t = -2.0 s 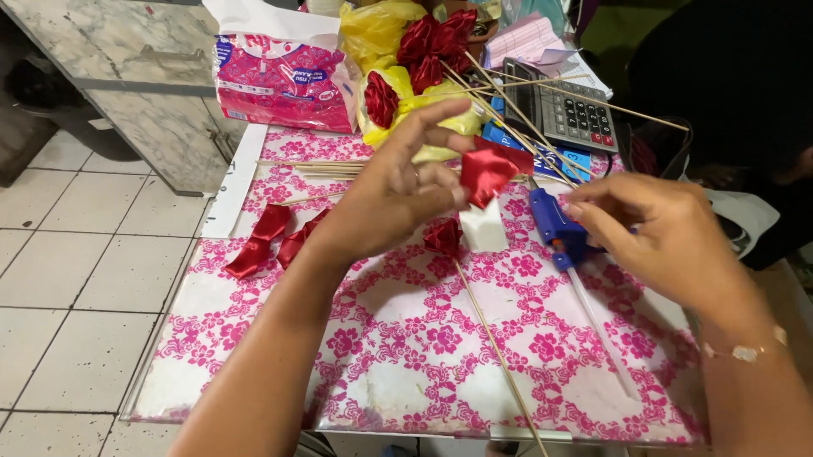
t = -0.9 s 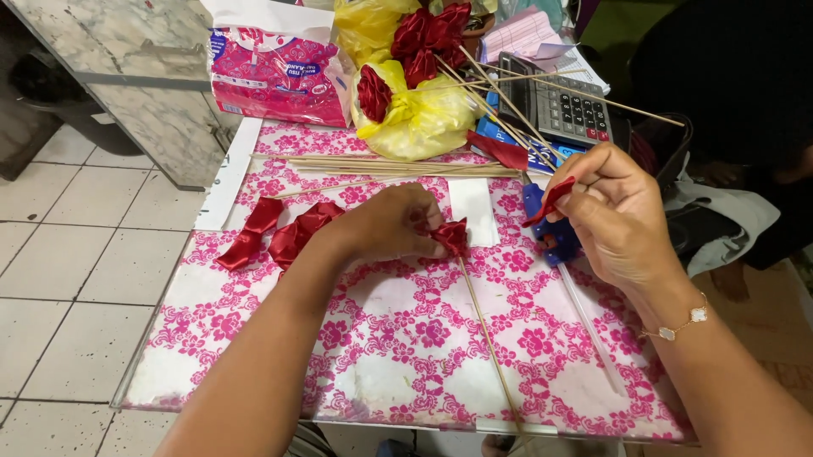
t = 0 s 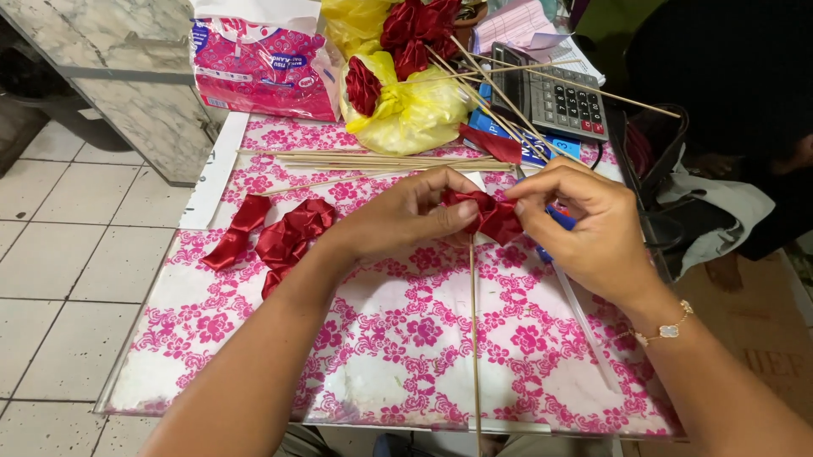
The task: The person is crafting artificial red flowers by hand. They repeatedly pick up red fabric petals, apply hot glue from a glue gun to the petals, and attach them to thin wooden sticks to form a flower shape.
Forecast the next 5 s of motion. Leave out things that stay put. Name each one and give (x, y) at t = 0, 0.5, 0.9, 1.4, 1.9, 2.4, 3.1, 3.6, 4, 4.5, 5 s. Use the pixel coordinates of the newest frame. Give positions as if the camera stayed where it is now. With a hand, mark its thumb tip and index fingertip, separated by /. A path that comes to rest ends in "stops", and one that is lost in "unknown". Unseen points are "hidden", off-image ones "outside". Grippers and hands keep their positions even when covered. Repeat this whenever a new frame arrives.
red satin rose on wooden stick: (467, 209) (471, 213) (471, 213) (470, 216) (470, 200) (473, 197) (489, 210) (492, 201) (495, 214) (496, 205) (485, 164)
red satin petal: (503, 220) (491, 216) (486, 216) (484, 217) (483, 197) (487, 195) hidden hidden hidden hidden hidden
left hand: (471, 213)/(481, 206) (479, 237)/(482, 208) (481, 232)/(487, 211) (480, 232)/(488, 215) (471, 217)/(483, 188) (474, 216)/(488, 189) (479, 223)/(491, 207) (482, 217)/(494, 196) (488, 230)/(497, 209) (499, 233)/(511, 203) (475, 195)/(473, 130)
right hand: (521, 198)/(509, 196) (508, 202)/(497, 197) (505, 202)/(494, 196) (498, 202)/(487, 193) (491, 220)/(509, 189) (490, 214)/(518, 198) (502, 224)/(506, 191) (516, 211)/(505, 179) (501, 220)/(497, 188) (496, 219)/(500, 175) (476, 257)/(474, 267)

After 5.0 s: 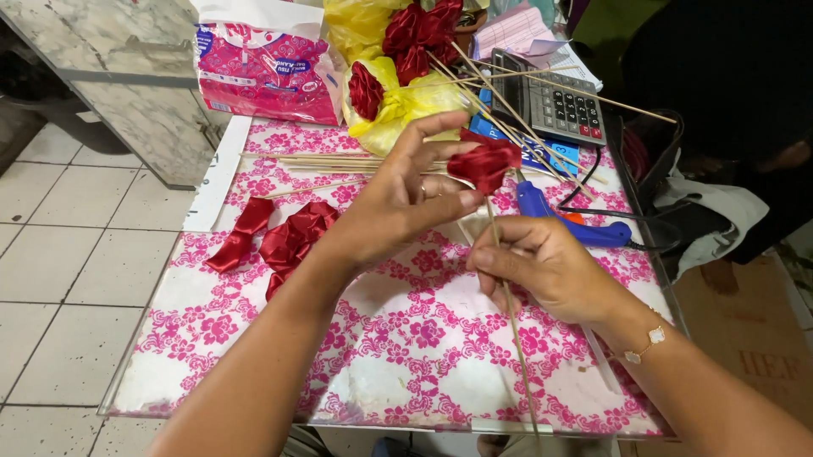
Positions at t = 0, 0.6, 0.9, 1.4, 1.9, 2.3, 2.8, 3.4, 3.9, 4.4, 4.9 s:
red satin rose on wooden stick: (485, 166) (472, 167) (477, 166) (489, 164) (489, 171) (485, 188) (485, 196) (403, 245) (420, 245) stops
blue hot glue gun: (559, 220) (559, 220) (559, 220) (559, 220) (559, 220) (559, 220) (559, 220) (559, 220) (551, 225) (541, 217) (600, 137)
red satin petal: (255, 216) (255, 216) (255, 216) (255, 216) (255, 216) (255, 216) (255, 216) (253, 217) (300, 160) (305, 146) (309, 133)
left hand: (476, 197)/(473, 133) (477, 186)/(473, 143) (476, 191)/(475, 132) (481, 198)/(479, 152) (489, 206)/(495, 199) (486, 206)/(495, 203) (470, 210)/(476, 190) (273, 232)/(263, 207) (289, 151)/(301, 146) (335, 135)/(318, 157) (321, 159)/(325, 105)
right hand: (476, 258)/(474, 267) (459, 268)/(453, 267) (462, 272)/(450, 268) (475, 252)/(457, 264) (469, 263)/(454, 281) (463, 273)/(440, 297) (460, 280)/(436, 299) (446, 289)/(460, 310) (582, 237)/(563, 210) (570, 238)/(551, 202) (562, 174)/(559, 167)

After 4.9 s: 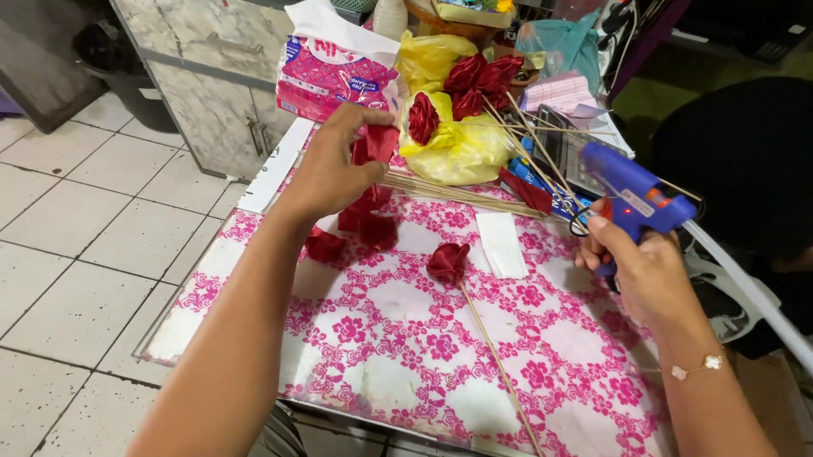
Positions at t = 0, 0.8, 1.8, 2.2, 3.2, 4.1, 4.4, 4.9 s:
blue hot glue gun: (631, 197) (653, 202) (559, 256) (551, 258) (552, 256) (567, 240) (562, 244) (548, 262)
red satin petal: (377, 143) (378, 125) (461, 191) stops
left hand: (378, 168)/(392, 123) (387, 142)/(392, 108) (449, 200)/(488, 166) (445, 204)/(489, 172) (445, 200)/(487, 165) (447, 207)/(495, 171) (447, 203)/(493, 162) (448, 202)/(491, 162)
right hand: (591, 223)/(589, 217) (606, 219)/(603, 210) (537, 278)/(551, 280) (529, 276)/(530, 237) (535, 283)/(534, 255) (543, 264)/(559, 243) (538, 264)/(549, 237) (531, 285)/(540, 248)

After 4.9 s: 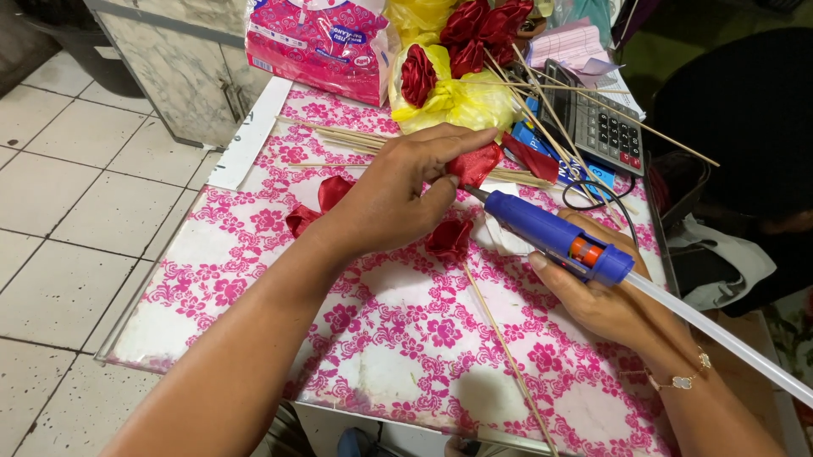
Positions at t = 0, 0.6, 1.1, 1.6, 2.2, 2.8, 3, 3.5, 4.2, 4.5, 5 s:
red satin rose on wooden stick: (451, 240) (451, 240) (451, 240) (451, 240) (451, 240) (451, 240) (459, 244) (508, 223) (512, 246) (513, 248) (515, 253)
blue hot glue gun: (558, 239) (577, 222) (564, 224) (579, 235) (586, 258) stops
red satin petal: (474, 165) (474, 173) (473, 163) (462, 138) (540, 236) (584, 226) (586, 228) (565, 243) (538, 253) (531, 255) (531, 258)
left hand: (449, 176)/(501, 127) (449, 180)/(503, 136) (450, 178)/(494, 129) (431, 162)/(463, 69) (497, 253)/(540, 155) (431, 268)/(436, 218) (444, 261)/(431, 233) (485, 230)/(490, 220) (491, 271)/(506, 235) (500, 276)/(505, 239) (506, 271)/(507, 244)
right hand: (537, 263)/(548, 222) (548, 244)/(559, 206) (548, 249)/(569, 240) (591, 263)/(592, 219) (558, 241)/(550, 199) (588, 228)/(605, 222) (597, 224)/(615, 221) (589, 232)/(589, 218) (550, 241)/(538, 233) (541, 242)/(530, 236) (537, 241)/(522, 233)

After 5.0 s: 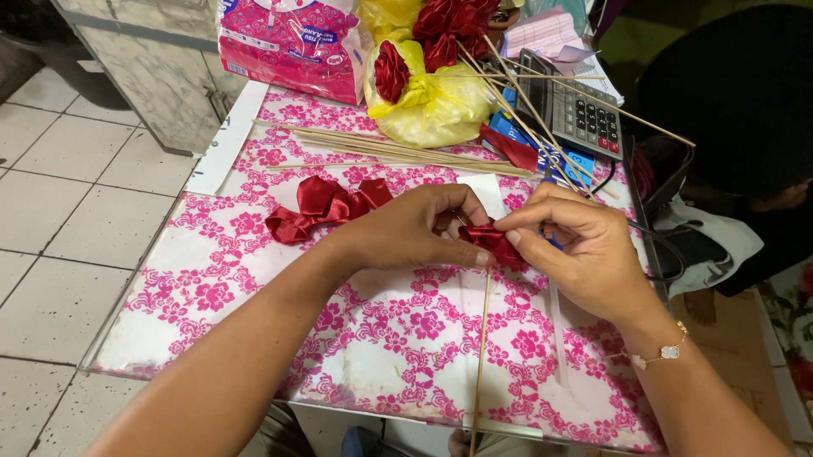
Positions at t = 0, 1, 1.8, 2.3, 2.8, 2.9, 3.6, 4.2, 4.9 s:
red satin rose on wooden stick: (489, 242) (490, 226) (503, 232) (503, 227) (503, 239) (502, 240) (508, 248) (504, 245) (494, 227)
red satin petal: (508, 248) (505, 228) hidden hidden hidden hidden hidden hidden hidden
left hand: (484, 261)/(485, 235) (480, 247)/(480, 223) (482, 256)/(489, 231) (486, 247)/(490, 224) (490, 261)/(498, 240) (490, 261)/(499, 241) (494, 257)/(500, 249) (500, 270)/(504, 242) (474, 239)/(494, 209)
right hand: (513, 230)/(498, 223) (504, 245)/(507, 193) (501, 258)/(510, 195) (512, 257)/(517, 202) (521, 236)/(520, 240) (520, 236)/(519, 241) (519, 242)/(516, 238) (520, 238)/(511, 229) (521, 224)/(524, 212)

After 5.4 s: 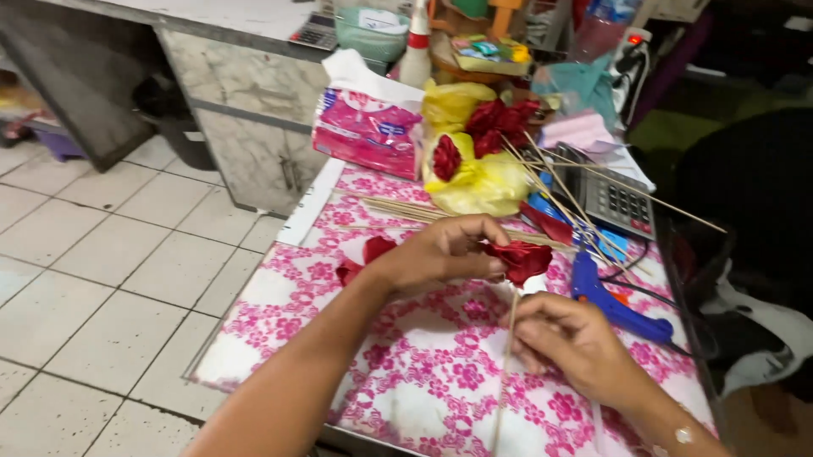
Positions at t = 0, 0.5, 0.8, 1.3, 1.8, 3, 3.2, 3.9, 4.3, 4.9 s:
red satin rose on wooden stick: (520, 261) (523, 267) (527, 271) (528, 264) (521, 268) (657, 334) (604, 332) (750, 258) outside (528, 282)
left hand: (496, 267)/(507, 253) (502, 274)/(506, 257) (509, 274)/(510, 269) (511, 277)/(520, 247) (520, 290)/(528, 258) (656, 410)/(655, 295) (599, 367)/(607, 284) (757, 327)/(676, 322) (749, 326)/(699, 206) (534, 307)/(533, 246)
right hand: (521, 328)/(506, 332) (510, 325)/(513, 342) (512, 325)/(511, 341) (515, 320)/(516, 334) (511, 328)/(515, 343) (596, 280)/(615, 266) (556, 296)/(574, 285) (631, 304)/(614, 294) (699, 296)/(672, 292) (516, 338)/(518, 352)

